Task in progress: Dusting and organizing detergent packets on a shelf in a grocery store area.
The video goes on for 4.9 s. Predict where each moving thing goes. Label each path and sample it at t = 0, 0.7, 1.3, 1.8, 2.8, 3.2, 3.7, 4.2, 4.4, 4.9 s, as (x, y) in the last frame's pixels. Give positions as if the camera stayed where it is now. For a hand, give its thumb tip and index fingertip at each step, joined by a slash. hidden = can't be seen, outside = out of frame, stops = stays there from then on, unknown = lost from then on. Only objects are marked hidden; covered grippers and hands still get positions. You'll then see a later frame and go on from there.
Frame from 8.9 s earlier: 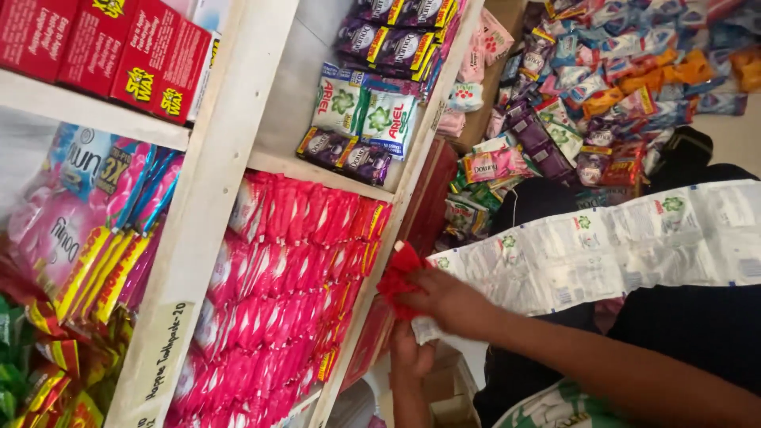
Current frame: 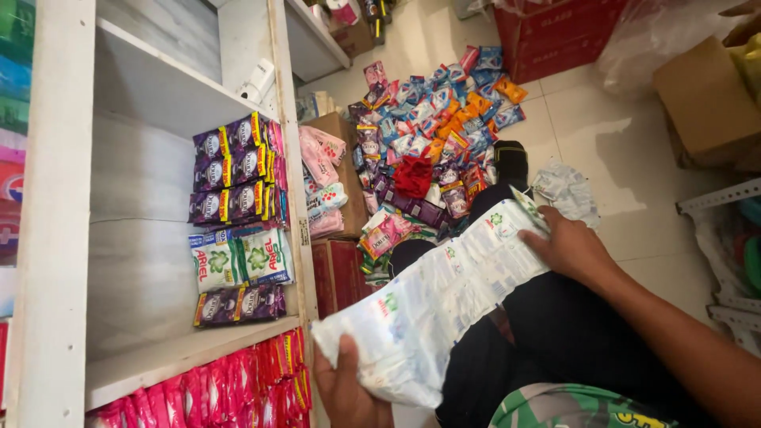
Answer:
strip of white and green Ariel sachets: (438, 291) (504, 223) (519, 271) (516, 275) (503, 277) (500, 277) (510, 271) (519, 268) (531, 254) (565, 271)
left hand: (355, 404)/(350, 372) (425, 234)/(421, 211) (429, 290)/(437, 275) (428, 294)/(434, 277) (422, 299)/(426, 283) (420, 298)/(426, 282) (422, 298)/(428, 282) (437, 297)/(452, 286) (438, 294)/(456, 280) (469, 272)/(489, 253)
right hand: (527, 235)/(540, 212) (620, 197)/(615, 199) (613, 209)/(611, 190) (555, 271)/(562, 245) (572, 248)/(570, 217) (553, 236)/(568, 226) (562, 236)/(586, 202) (576, 220)/(580, 218) (586, 226)/(587, 213) (610, 255)/(597, 232)

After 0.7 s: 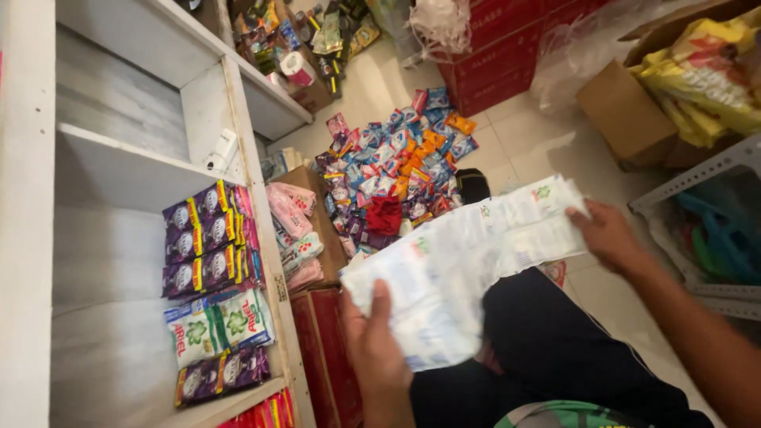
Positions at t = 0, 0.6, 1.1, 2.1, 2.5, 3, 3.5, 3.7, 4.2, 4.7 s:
strip of white and green Ariel sachets: (464, 256) (489, 298) (488, 303) (477, 306) (475, 306) (484, 299) (491, 294) (498, 279) (529, 291) (527, 305)
left hand: (382, 285)/(377, 262) (410, 333)/(416, 316) (409, 336)/(414, 318) (407, 343)/(409, 325) (404, 342)/(408, 324) (406, 342)/(410, 324) (419, 338)/(433, 323) (418, 335)/(434, 318) (442, 308)/(458, 286) (457, 315)/(506, 276)
right hand: (567, 210)/(565, 212) (557, 225)/(552, 208) (522, 292)/(522, 266) (531, 268)/(522, 239) (512, 259)/(525, 246) (522, 256)/(539, 220) (532, 239)/(538, 235) (541, 244)/(540, 231) (563, 269)/(550, 249) (544, 306)/(537, 273)

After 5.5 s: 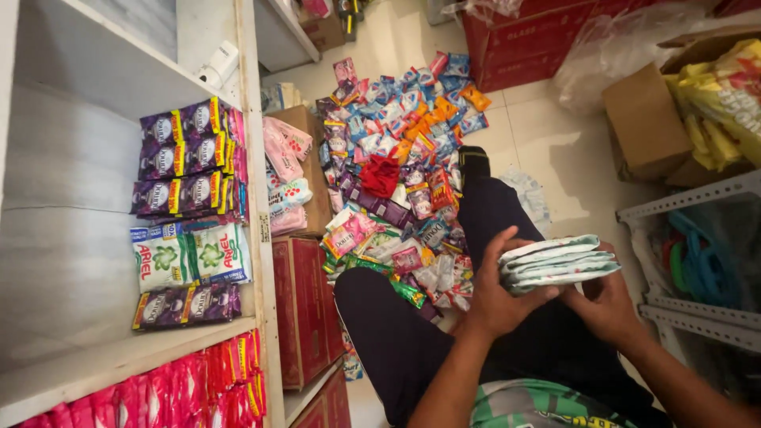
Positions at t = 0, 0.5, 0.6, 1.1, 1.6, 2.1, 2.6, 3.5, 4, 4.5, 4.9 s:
strip of white and green Ariel sachets: (556, 263) (540, 246) (536, 241) (516, 265) (431, 288) (338, 321) (192, 294) (181, 267) (176, 267) (176, 266) (191, 271)
left hand: (556, 291)/(520, 230) (536, 267)/(504, 234) (533, 266)/(502, 234) (501, 279)/(483, 262) (414, 303)/(398, 288) (313, 336)/(307, 312) (250, 373)/(249, 359) (232, 373)/(238, 366) (228, 369)/(238, 363) (239, 362)/(246, 360) (253, 360)/(261, 357)
right hand: (560, 284)/(571, 243) (548, 264)/(565, 228) (548, 261)/(563, 228) (530, 252)/(537, 234) (450, 275)/(447, 253) (335, 310)/(335, 299) (180, 287)/(181, 277) (174, 277)/(186, 250) (169, 279)/(189, 253) (178, 293)/(194, 257) (270, 269)/(266, 252)

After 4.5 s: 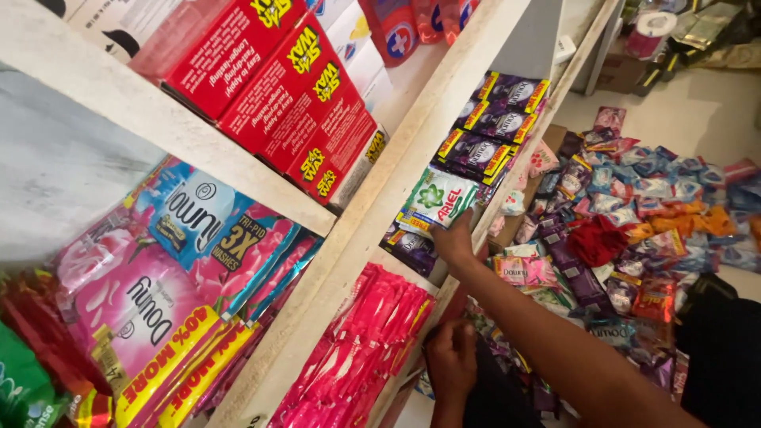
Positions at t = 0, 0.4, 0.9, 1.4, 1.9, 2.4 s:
left hand: (470, 327)/(468, 328) (473, 333)/(473, 335) (479, 336)/(478, 337) (523, 362)/(509, 357) (515, 359)/(500, 354) (519, 349)/(512, 348)
right hand: (431, 226)/(460, 206) (523, 264)/(521, 245) outside outside outside outside

